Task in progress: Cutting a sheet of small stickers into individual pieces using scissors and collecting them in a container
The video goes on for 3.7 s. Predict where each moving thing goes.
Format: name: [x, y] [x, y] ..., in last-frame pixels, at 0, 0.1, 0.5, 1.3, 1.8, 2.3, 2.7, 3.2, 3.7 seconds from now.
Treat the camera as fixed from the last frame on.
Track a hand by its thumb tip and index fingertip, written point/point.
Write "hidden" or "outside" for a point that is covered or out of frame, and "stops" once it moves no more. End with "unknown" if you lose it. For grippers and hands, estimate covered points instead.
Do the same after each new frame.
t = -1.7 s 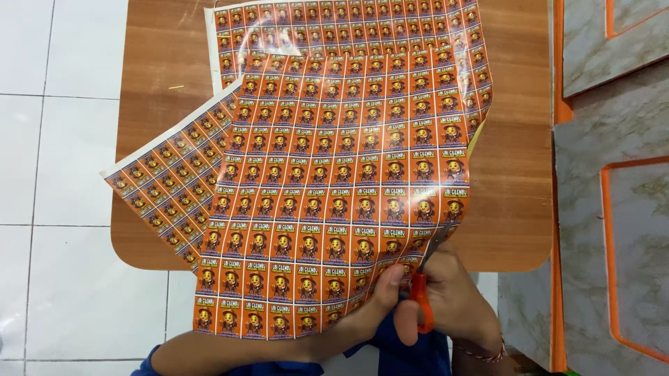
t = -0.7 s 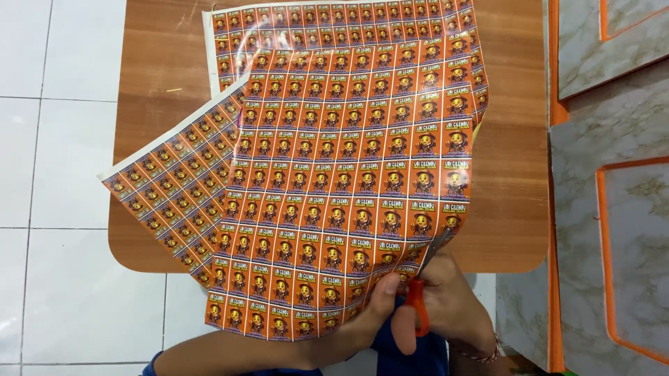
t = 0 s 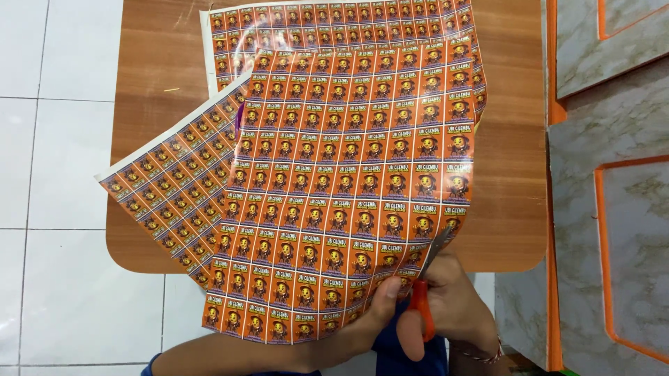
orange sticker sheet: [343, 186] [342, 185] [339, 185] [331, 193] [332, 194] [336, 191] [334, 196] [336, 199] [338, 204]
orange-handled scissors: [421, 278] [420, 277] [416, 272] [411, 273] [409, 273] [408, 271] [410, 269] stops
left hand: [393, 304]/[392, 288] [400, 314]/[399, 298] [349, 294]/[351, 280] [379, 363]/[379, 343] [370, 319]/[373, 303] [387, 367]/[397, 327] [378, 355]/[390, 332] [380, 319]/[394, 307] [360, 297]/[386, 285]
right hand: [392, 301]/[377, 278] [398, 310]/[373, 270] [383, 293]/[376, 277] [374, 284]/[375, 289] [374, 288]/[364, 275] [388, 299]/[363, 268] [387, 293]/[367, 272] [383, 288]/[368, 271] [385, 293]/[370, 273]

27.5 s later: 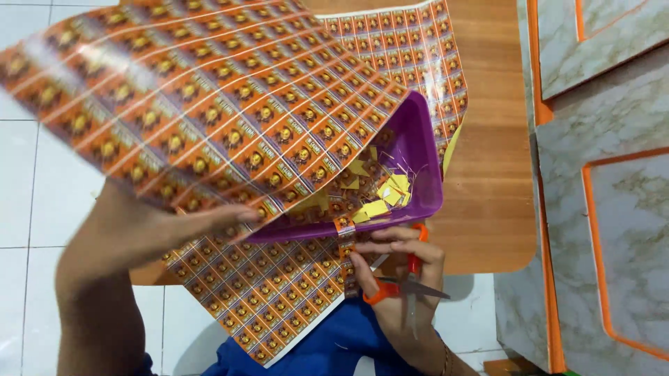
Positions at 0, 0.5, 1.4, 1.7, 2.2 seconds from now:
orange sticker sheet: [209, 104] [307, 53] [307, 63] stops
orange-handled scissors: [408, 286] [406, 294] [562, 274] [552, 94] [491, 23]
narrow strip of orange stickers: [346, 232] [348, 211] [388, 236] [410, 53] [378, 112]
left hand: [246, 233]/[230, 158] [236, 99]/[201, 45] [250, 53]/[232, 26] [371, 178]/[368, 173] [382, 179]/[359, 195]
right hand: [354, 259]/[394, 249] [361, 273]/[391, 263] [481, 297]/[520, 244] [418, 114]/[513, 51] [396, 48]/[429, 14]

